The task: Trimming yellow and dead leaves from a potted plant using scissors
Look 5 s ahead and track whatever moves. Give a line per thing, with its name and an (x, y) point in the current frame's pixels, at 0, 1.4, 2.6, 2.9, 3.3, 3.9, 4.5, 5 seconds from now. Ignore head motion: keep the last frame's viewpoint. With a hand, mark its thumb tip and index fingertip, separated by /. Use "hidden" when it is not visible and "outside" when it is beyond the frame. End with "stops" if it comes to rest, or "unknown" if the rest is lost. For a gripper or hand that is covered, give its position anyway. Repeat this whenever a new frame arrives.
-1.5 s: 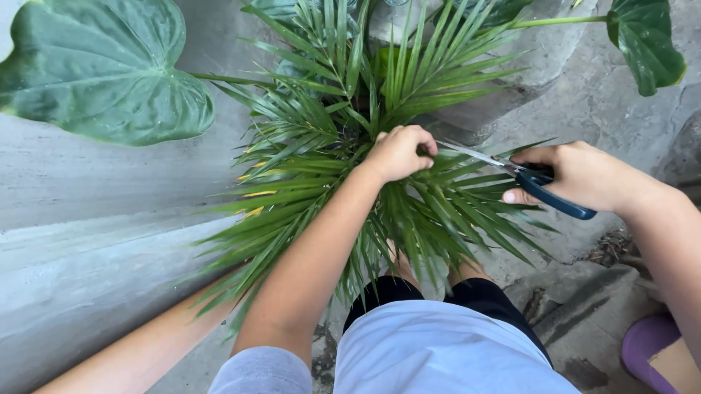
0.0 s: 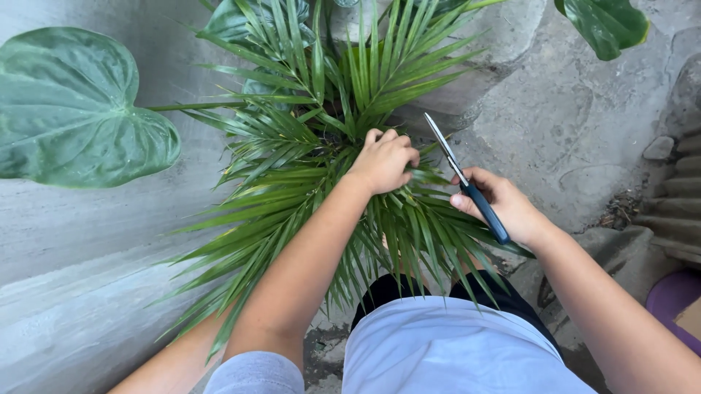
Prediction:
blue-handled scissors: (467, 184) (480, 186) (520, 125) (419, 157) (452, 166) (473, 168) (475, 171) (476, 175)
left hand: (410, 176)/(410, 169) (400, 143)/(399, 140) (399, 138)/(397, 136) (400, 143)/(396, 139) (398, 143)/(399, 139) (395, 144)/(396, 142) (397, 140)/(399, 139) (395, 144)/(403, 143)
right hand: (452, 200)/(453, 183) (463, 208)/(477, 192) (502, 170)/(513, 107) (399, 180)/(404, 136) (442, 188)/(453, 152) (461, 196)/(469, 155) (466, 194)/(472, 159) (467, 201)/(474, 165)

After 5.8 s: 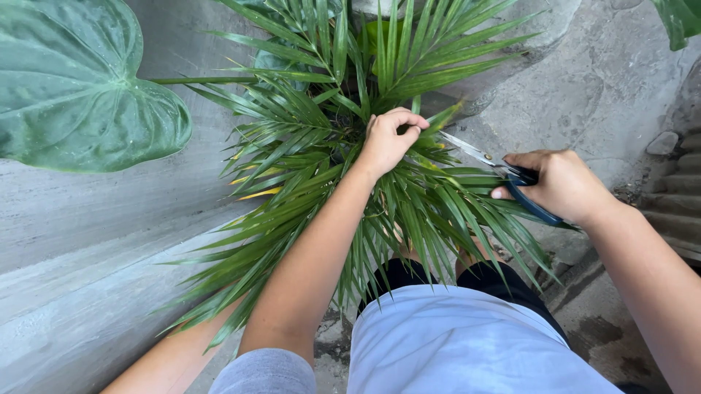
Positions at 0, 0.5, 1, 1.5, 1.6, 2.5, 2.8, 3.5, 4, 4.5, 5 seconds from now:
blue-handled scissors: (505, 171) (494, 164) (497, 155) (496, 155) (496, 155) (490, 150) (492, 151) (491, 157) (490, 157) (514, 157) (578, 148)
forked yellow-green leaf sprig: (440, 120) (450, 117) (447, 120) (453, 110) (452, 108) (456, 92) (446, 95) (451, 94) (454, 96) (450, 94) (497, 63)
left hand: (419, 128)/(428, 126) (419, 139)/(427, 127) (427, 138)/(426, 137) (426, 135)/(441, 107) (427, 137)/(444, 113) (427, 135)/(449, 122) (426, 140)/(449, 122) (428, 144)/(452, 120) (430, 143)/(454, 118) (429, 141)/(453, 115) (442, 94)/(462, 64)
right hand: (498, 198)/(506, 160) (489, 191)/(497, 153) (491, 182)/(497, 145) (491, 182)/(496, 146) (490, 181)/(496, 145) (487, 179)/(489, 139) (488, 177)/(489, 140) (485, 181)/(485, 146) (479, 183)/(481, 152) (504, 190)/(509, 147) (557, 179)/(567, 142)

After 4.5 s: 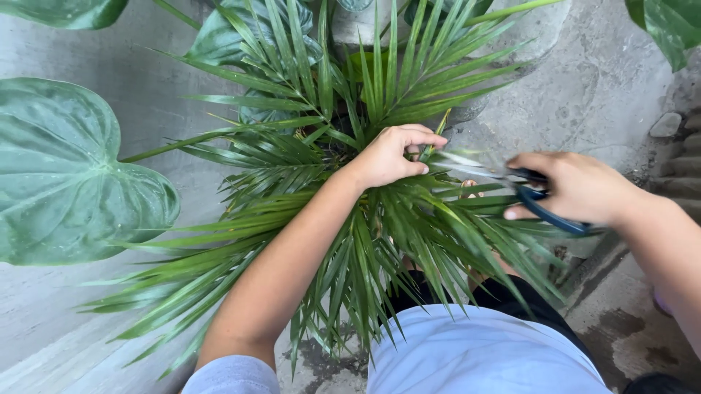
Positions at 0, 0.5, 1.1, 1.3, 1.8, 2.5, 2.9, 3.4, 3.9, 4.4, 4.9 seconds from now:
blue-handled scissors: (514, 183) (580, 172) outside outside outside outside (659, 174) (593, 149) (575, 138) (567, 99) (553, 80)
forked yellow-green leaf sprig: (441, 142) (458, 116) outside outside outside hidden hidden hidden hidden hidden hidden
left hand: (425, 172)/(447, 144) (433, 128)/(451, 97) outside outside outside (545, 204)/(515, 182) (493, 204)/(518, 178) (454, 193)/(438, 224) (456, 227)/(440, 232) (498, 232)/(503, 221) (460, 184)/(462, 140)
right hand: (507, 219)/(508, 171) (561, 207)/(567, 165) outside outside outside outside (657, 204)/(614, 185) (593, 178)/(561, 170) (595, 160)/(588, 162) (588, 116)/(573, 128) (549, 111)/(587, 88)

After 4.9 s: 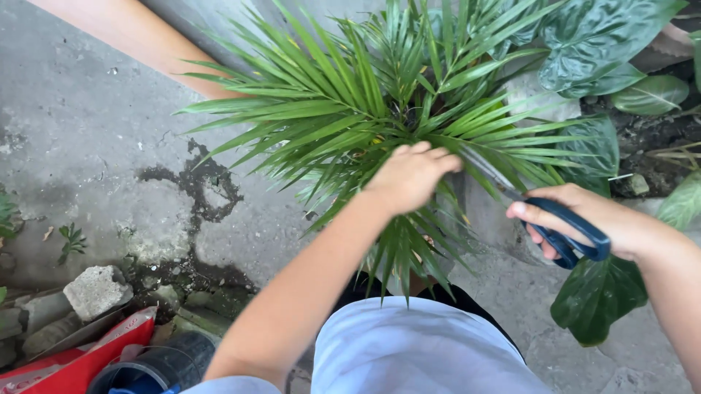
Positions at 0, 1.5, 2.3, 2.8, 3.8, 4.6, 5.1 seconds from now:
blue-handled scissors: (529, 205) (463, 206) (441, 195) (434, 194) (676, 210) (678, 376) outside
small yellow-green leaf snippet: hidden (388, 181) (377, 178) (378, 178) (562, 165) (603, 230) hidden
left hand: (426, 181)/(462, 171) (385, 178)/(390, 184) (375, 177)/(380, 178) (378, 177)/(381, 179) (556, 173)/(550, 174) (595, 230)/(599, 228) outside
right hand: (505, 211)/(528, 232) (445, 216)/(478, 225) (427, 199)/(446, 222) (419, 199)/(441, 219) (677, 229)/(615, 207) (691, 378)/(641, 357) outside/(680, 353)

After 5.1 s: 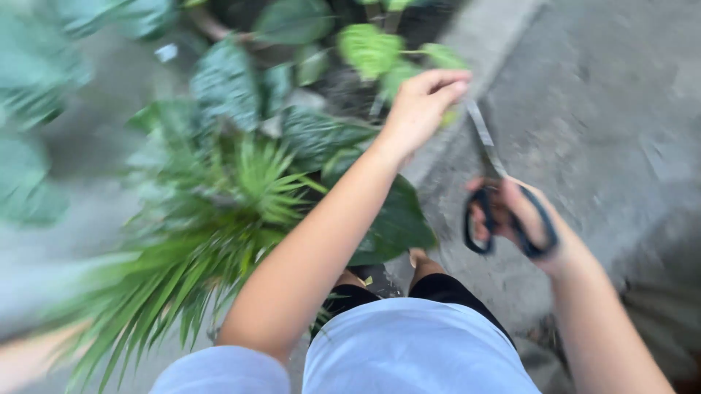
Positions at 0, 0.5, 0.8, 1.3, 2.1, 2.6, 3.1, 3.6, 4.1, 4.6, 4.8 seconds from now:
blue-handled scissors: (496, 177) (312, 255) (322, 255) (315, 269) (277, 275) (280, 262) (281, 266) (284, 268) (285, 268) (295, 276) (312, 291)
narrow yellow-tipped leaf piece: hidden hidden hidden hidden (312, 205) (306, 209) (292, 218) (280, 228) (283, 228) (282, 212) (268, 205)
left hand: (462, 88)/(471, 78) (213, 262)/(217, 252) (260, 230)/(276, 228) (282, 225)/(288, 227) (297, 213)/(307, 201) (291, 217)/(303, 197) (278, 224)/(291, 205) (268, 231)/(277, 220) (265, 232)/(282, 229) (265, 221)/(282, 215) (252, 211)/(269, 210)
right hand: (506, 183)/(470, 190) (309, 264)/(314, 273) (313, 263)/(328, 271) (306, 276)/(320, 293) (257, 275)/(277, 299) (263, 266)/(284, 282) (267, 275)/(283, 285) (269, 282)/(285, 284) (270, 282)/(283, 284) (274, 293)/(296, 279) (295, 311)/(309, 290)

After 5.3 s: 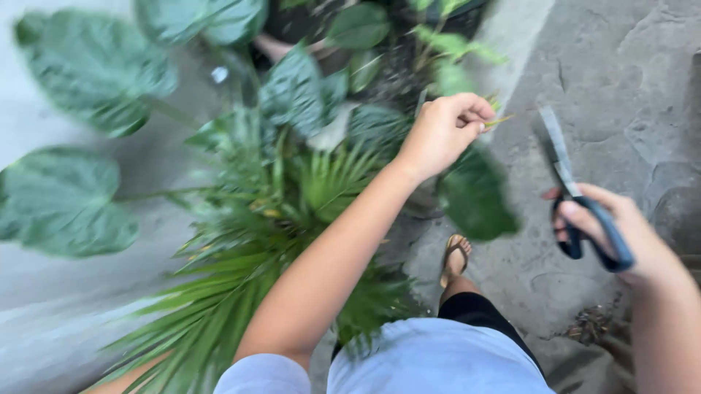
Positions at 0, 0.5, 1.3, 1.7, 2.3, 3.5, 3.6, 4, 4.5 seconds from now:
blue-handled scissors: (573, 195) (618, 183) (545, 193) (568, 259) (440, 306) (411, 298) (411, 298) (417, 304) (414, 303)
narrow yellow-tipped leaf piece: (494, 121) (488, 102) hidden hidden hidden hidden hidden hidden hidden
thin brown-tipped leaf piece: (362, 249) (362, 249) (362, 249) (362, 249) (389, 249) stops
left hand: (478, 129)/(489, 117) (481, 102)/(485, 106) (382, 116)/(399, 107) (348, 230)/(361, 229) (363, 248)/(378, 252) (361, 252)/(386, 253) (362, 252)/(387, 253) (367, 255)/(390, 252) (368, 255)/(391, 251)
right hand: (564, 207)/(549, 199) (609, 183)/(594, 191) (536, 227)/(516, 186) (553, 273)/(553, 222) (422, 322)/(431, 317) (398, 312)/(408, 319) (399, 313)/(408, 318) (405, 323)/(409, 313) (399, 321)/(404, 314)

